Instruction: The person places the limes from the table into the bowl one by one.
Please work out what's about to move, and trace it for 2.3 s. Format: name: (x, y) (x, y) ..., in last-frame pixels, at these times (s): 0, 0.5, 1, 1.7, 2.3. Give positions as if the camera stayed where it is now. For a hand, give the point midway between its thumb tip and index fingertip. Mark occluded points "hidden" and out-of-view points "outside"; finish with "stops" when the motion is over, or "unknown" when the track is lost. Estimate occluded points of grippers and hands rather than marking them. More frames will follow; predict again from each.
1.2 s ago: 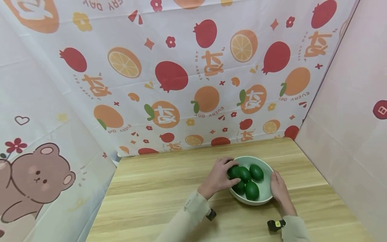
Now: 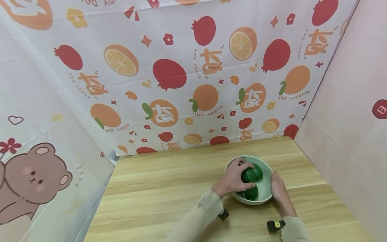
dark green lime: (249, 176) (254, 177) (259, 180) (263, 183) (265, 186)
left hand: (245, 177) (250, 178) (254, 182) (258, 184) (259, 187)

